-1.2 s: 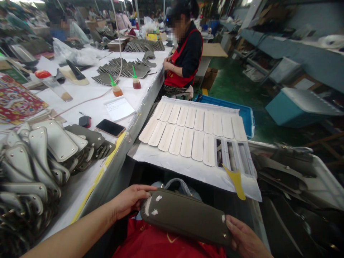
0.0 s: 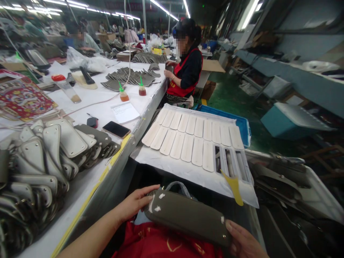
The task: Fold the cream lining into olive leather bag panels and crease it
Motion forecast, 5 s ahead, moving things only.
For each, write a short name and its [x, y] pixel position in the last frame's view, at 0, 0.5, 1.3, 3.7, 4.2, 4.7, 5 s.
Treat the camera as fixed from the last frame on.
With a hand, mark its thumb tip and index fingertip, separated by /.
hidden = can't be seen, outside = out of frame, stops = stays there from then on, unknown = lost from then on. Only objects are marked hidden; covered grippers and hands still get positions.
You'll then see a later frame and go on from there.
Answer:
olive leather bag with studded base panel: [187, 217] [187, 218] [192, 228] [183, 212] [194, 216] [184, 216] [184, 214]
left hand: [154, 197]/[160, 187] [150, 202]/[157, 188] [156, 217]/[151, 231] unknown

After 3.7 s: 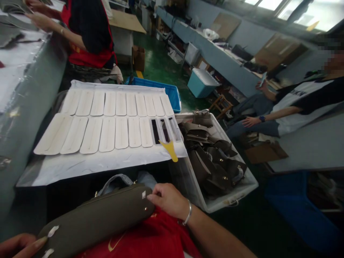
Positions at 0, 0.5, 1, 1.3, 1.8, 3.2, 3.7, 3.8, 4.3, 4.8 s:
olive leather bag with studded base panel: [97, 219] [107, 216] [96, 224] [96, 221] [93, 223] [80, 220] [73, 225] [73, 225] [76, 222] [88, 222]
right hand: [149, 198]/[153, 201] [149, 199]/[155, 202] [150, 199]/[155, 202] [150, 197]/[155, 201] [149, 197]/[155, 200] outside/[44, 219] outside/[40, 220] outside/[40, 220] outside/[34, 230] outside/[66, 211]

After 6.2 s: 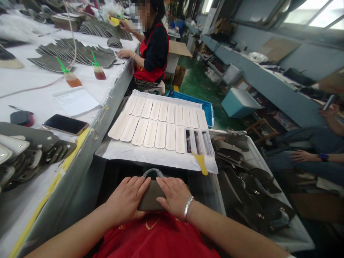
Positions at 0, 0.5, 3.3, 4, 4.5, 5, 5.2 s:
olive leather bag with studded base panel: [152, 196] [149, 204] [162, 197] [90, 200] [49, 235] outside [41, 241]
left hand: [148, 211]/[151, 182] [147, 221]/[148, 187] [170, 209]/[170, 177] [46, 206]/[60, 184] outside outside [59, 231]/[6, 206]
right hand: [156, 200]/[157, 179] [149, 188]/[157, 187] [184, 194]/[180, 198] [71, 213]/[96, 171] [6, 245]/[37, 196] [35, 236]/[60, 194] [36, 248]/[73, 187]

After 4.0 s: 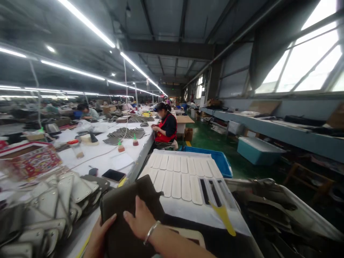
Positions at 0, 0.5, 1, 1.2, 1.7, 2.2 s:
olive leather bag with studded base panel: [131, 219] [115, 229] [103, 232] [115, 227] outside [120, 239]
left hand: [113, 216]/[113, 210] [98, 222]/[94, 213] [104, 202]/[97, 192] [123, 223]/[103, 208] [107, 236]/[112, 225] [111, 227]/[110, 205]
right hand: [128, 214]/[137, 197] [109, 219]/[113, 205] [121, 214]/[125, 203] [121, 220]/[131, 199] [120, 229]/[119, 227] [128, 212]/[128, 222]

